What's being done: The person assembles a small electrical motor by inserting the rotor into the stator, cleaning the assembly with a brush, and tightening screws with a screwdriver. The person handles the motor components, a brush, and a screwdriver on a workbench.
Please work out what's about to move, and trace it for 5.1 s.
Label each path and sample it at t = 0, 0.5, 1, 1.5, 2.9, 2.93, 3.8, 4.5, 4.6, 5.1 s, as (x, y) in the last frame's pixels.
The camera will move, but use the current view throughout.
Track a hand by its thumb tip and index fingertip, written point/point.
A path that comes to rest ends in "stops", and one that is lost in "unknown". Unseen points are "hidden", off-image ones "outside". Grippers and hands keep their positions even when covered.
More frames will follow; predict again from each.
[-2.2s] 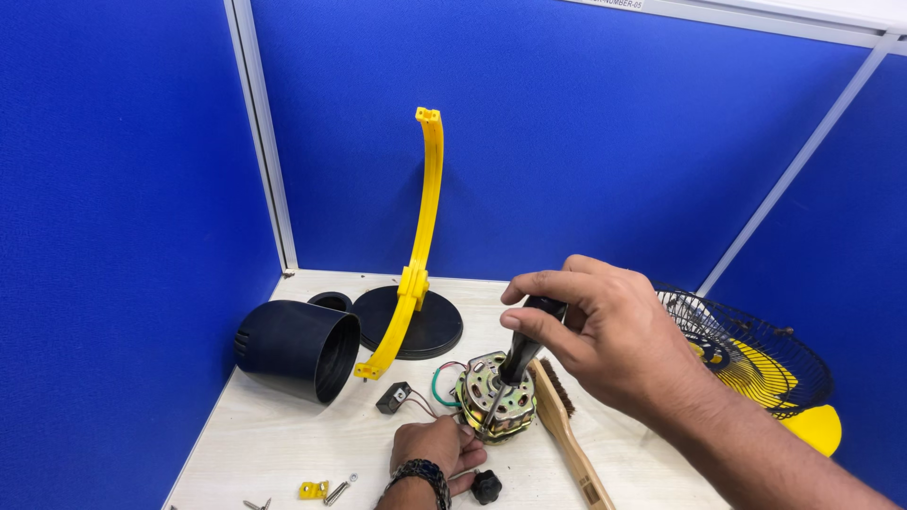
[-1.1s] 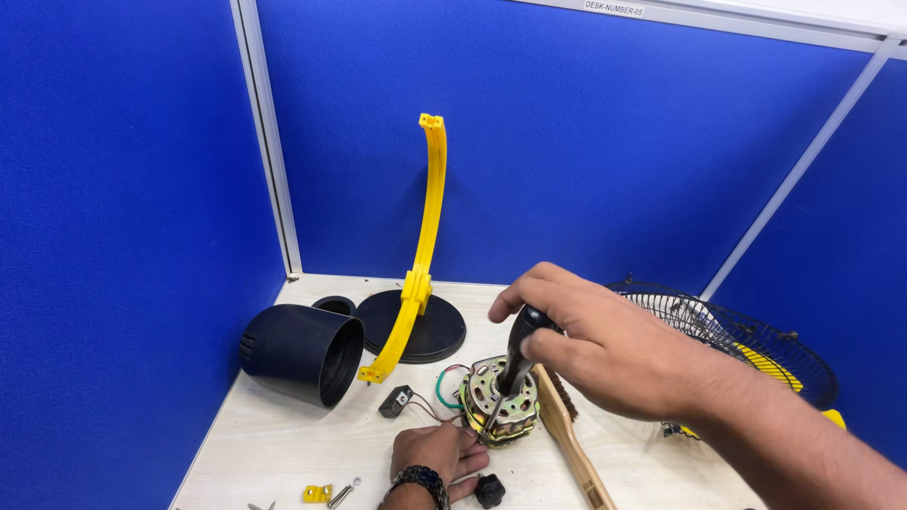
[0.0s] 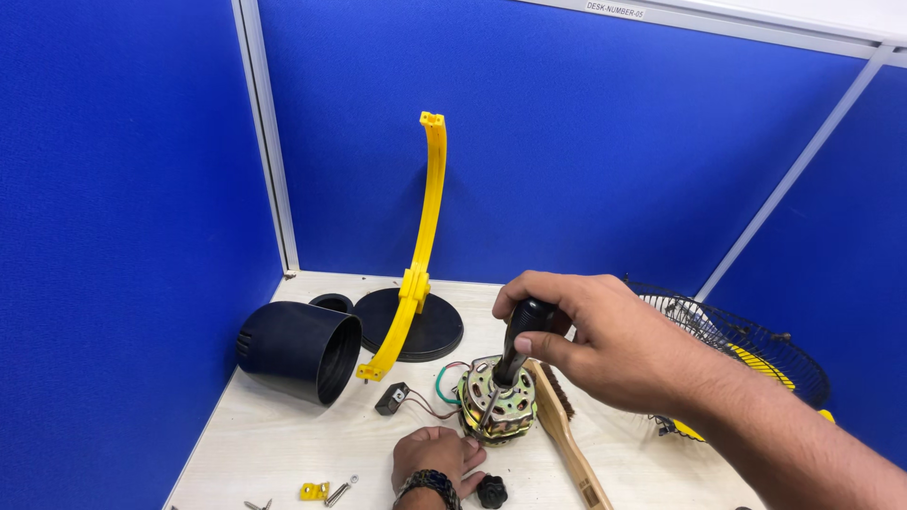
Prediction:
left hand: (465, 441)/(462, 438) (470, 443)/(460, 437) (469, 447)/(460, 440) (467, 446)/(445, 438) (467, 446)/(445, 439) (467, 446)/(445, 439) (466, 445)/(447, 439) (468, 445)/(445, 437) stops
right hand: (513, 339)/(503, 316) (502, 331)/(505, 305) (490, 326)/(534, 319) (515, 345)/(518, 308) (503, 325)/(540, 313) (506, 321)/(540, 312) (518, 330)/(485, 295) (525, 325)/(516, 310) (516, 322)/(516, 301) (527, 321)/(496, 278)

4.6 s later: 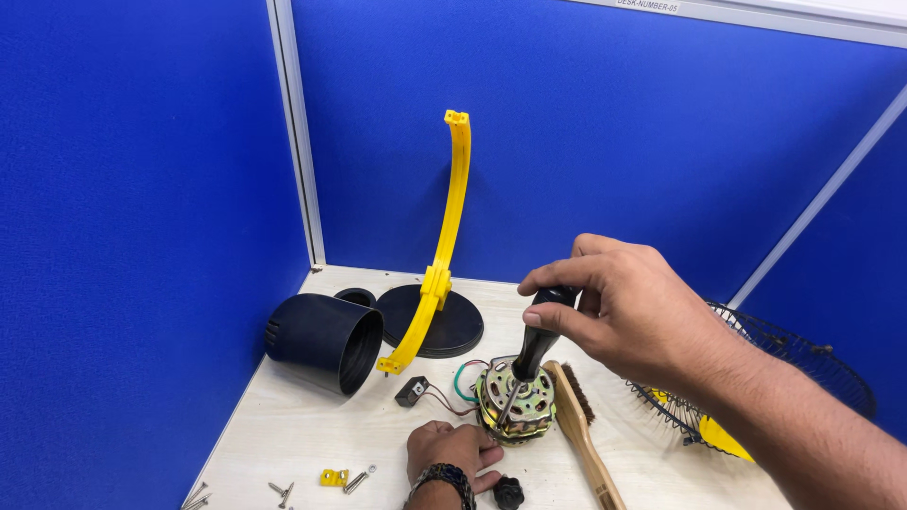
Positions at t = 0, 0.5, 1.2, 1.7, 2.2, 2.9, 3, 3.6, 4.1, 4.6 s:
left hand: (483, 441)/(459, 432) (482, 437)/(458, 428) (478, 419)/(483, 423) (488, 414)/(492, 419) stops
right hand: (534, 318)/(535, 297) (545, 317)/(515, 274) (531, 328)/(525, 312) (512, 332)/(550, 328) (518, 339)/(496, 315) (598, 322)/(549, 300) (561, 338)/(542, 305) (520, 307)/(550, 306) (562, 325)/(560, 311) (546, 344)/(533, 313)

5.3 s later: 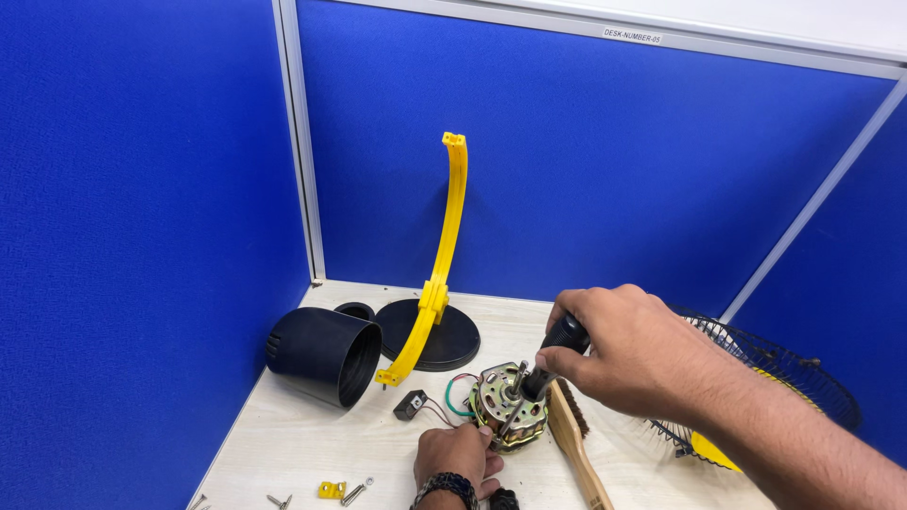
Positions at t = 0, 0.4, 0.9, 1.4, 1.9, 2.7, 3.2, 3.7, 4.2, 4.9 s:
black-handled screwdriver: (537, 382) (538, 382) (544, 387) (546, 387) (547, 387) (545, 387) (545, 390) (627, 361) (618, 505) (618, 505)
metal fan motor with wires: (509, 407) (509, 409) (513, 412) (517, 412) (519, 411) (518, 411) (519, 413) (522, 418) stops
left hand: (483, 430)/(493, 437) (484, 431)/(491, 441) (485, 432)/(492, 442) (489, 435)/(495, 442) (490, 432)/(493, 442) (486, 433)/(491, 442) (484, 436)/(488, 446) (458, 428)/(462, 435) (387, 501)/(383, 494) outside
right hand: (541, 356)/(563, 345) (549, 324)/(554, 301) (550, 328)/(584, 342) (544, 334)/(545, 319) (548, 368)/(531, 303) (553, 335)/(587, 346) (550, 328)/(590, 363) (697, 320)/(729, 379) outside (479, 502)/(489, 484)

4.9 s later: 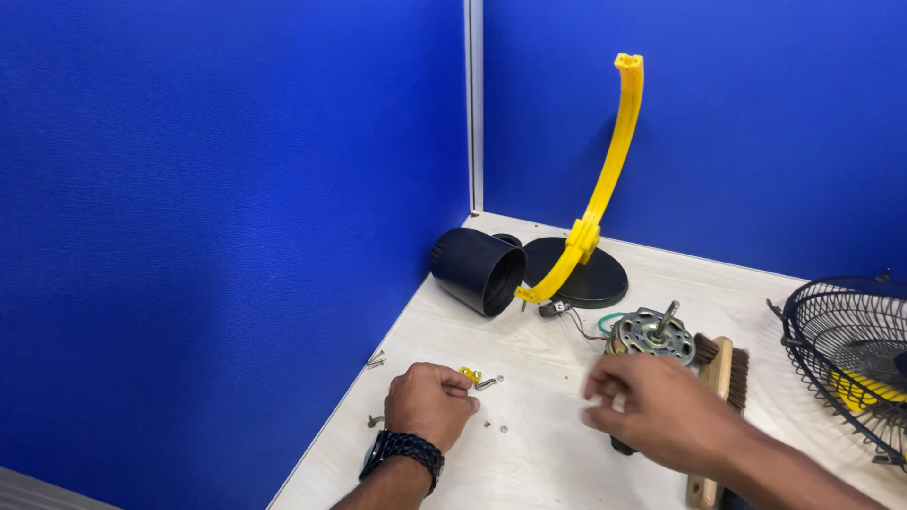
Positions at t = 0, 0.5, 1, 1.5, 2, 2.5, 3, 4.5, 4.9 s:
metal fan motor with wires: (651, 347) (651, 347) (651, 347) (653, 343) (646, 336) (648, 336) (652, 336) (608, 364) (611, 368)
long silver bolt: (485, 382) (481, 383) (572, 392) (686, 389) (659, 376) (642, 388) hidden hidden hidden
left hand: (477, 409)/(468, 394) (489, 441)/(479, 422) (538, 400)/(528, 393) (640, 352)/(598, 327) (639, 357)/(593, 333) (642, 357)/(594, 333) (637, 353)/(576, 319) (558, 422)/(566, 428) (552, 420)/(556, 417)
right hand: (590, 416)/(602, 407) (495, 394)/(486, 382) (576, 399)/(586, 397) (698, 388)/(694, 375) (664, 384)/(670, 362) (650, 391)/(661, 379) (674, 388)/(683, 308) (584, 411)/(625, 347) (594, 408)/(624, 347)

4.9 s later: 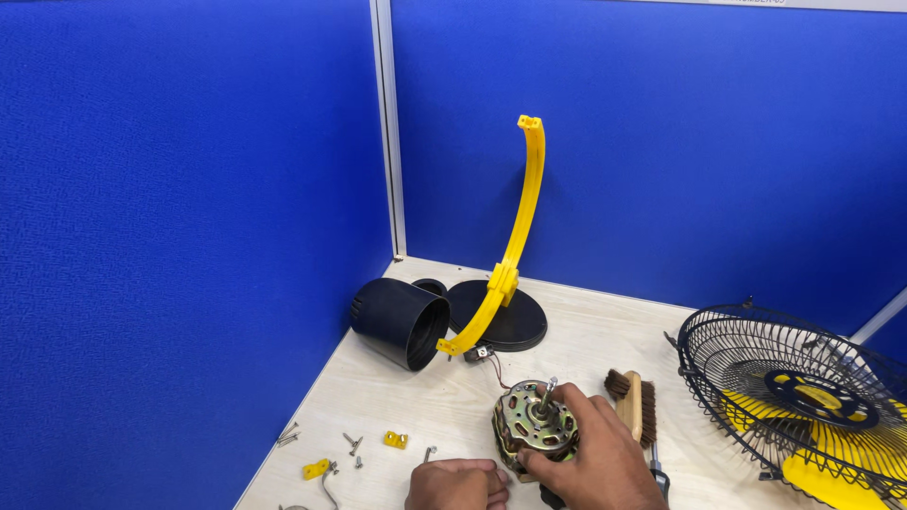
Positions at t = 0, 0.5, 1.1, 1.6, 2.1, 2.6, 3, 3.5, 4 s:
left hand: (491, 474)/(494, 471) (503, 466)/(502, 466) (508, 469)/(503, 467) (507, 486)/(500, 480) (500, 447)/(508, 452) (502, 463)/(506, 458) (511, 462)/(522, 468) (507, 461)/(516, 462) (509, 460)/(509, 460)

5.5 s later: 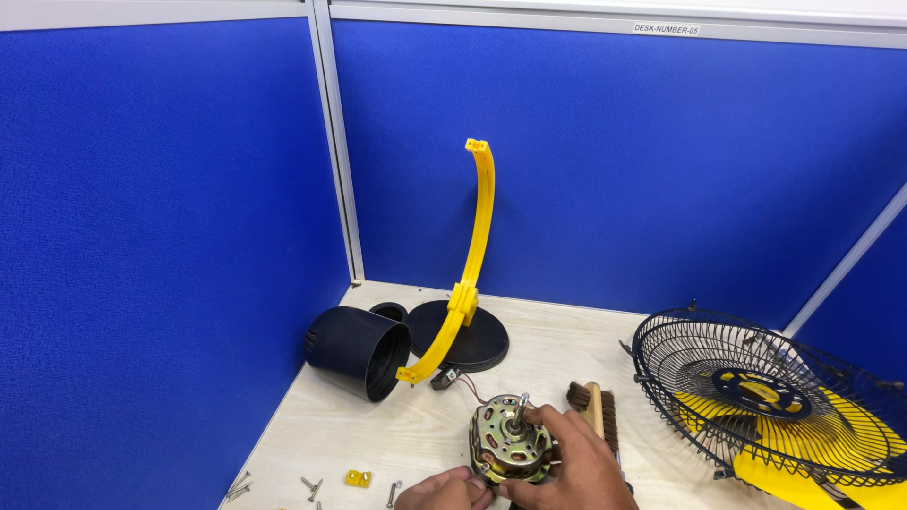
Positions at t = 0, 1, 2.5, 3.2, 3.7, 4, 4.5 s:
left hand: (470, 481)/(467, 480) (476, 476)/(477, 466) (469, 471)/(473, 464) (465, 462)/(474, 464) (473, 469)/(477, 461) (472, 469)/(470, 462) (467, 468)/(467, 466)

